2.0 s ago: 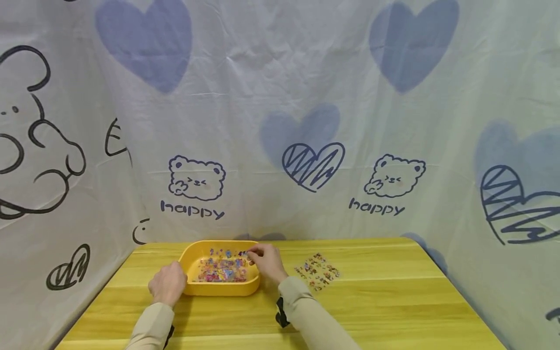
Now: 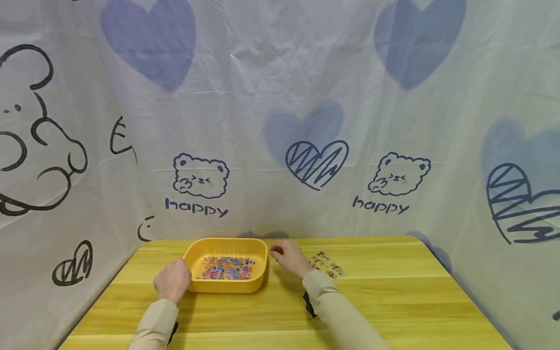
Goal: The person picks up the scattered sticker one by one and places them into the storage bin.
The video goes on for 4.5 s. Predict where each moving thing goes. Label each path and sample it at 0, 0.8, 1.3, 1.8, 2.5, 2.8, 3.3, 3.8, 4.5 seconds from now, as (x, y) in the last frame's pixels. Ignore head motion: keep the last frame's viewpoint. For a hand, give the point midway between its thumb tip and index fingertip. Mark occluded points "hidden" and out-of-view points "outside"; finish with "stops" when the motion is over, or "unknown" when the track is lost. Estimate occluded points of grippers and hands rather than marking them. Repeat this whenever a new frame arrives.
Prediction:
clear sticker sheet with brown designs: (322, 268) (322, 268) (322, 268) (322, 268) (322, 268) (322, 268) (322, 268) (321, 269) (321, 257)
right hand: (268, 248) (293, 254) (312, 257) (335, 262) (336, 267) (335, 268) (332, 267) (333, 266) (332, 248)

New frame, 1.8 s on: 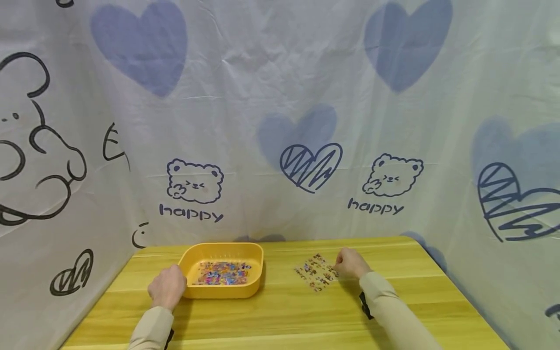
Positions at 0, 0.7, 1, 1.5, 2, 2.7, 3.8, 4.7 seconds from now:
clear sticker sheet with brown designs: (317, 272) (317, 272) (317, 272) (317, 272) (317, 272) (317, 259) (291, 248) (259, 247)
right hand: (332, 264) (332, 269) (332, 270) (329, 269) (330, 268) (329, 250) (307, 234) (276, 232)

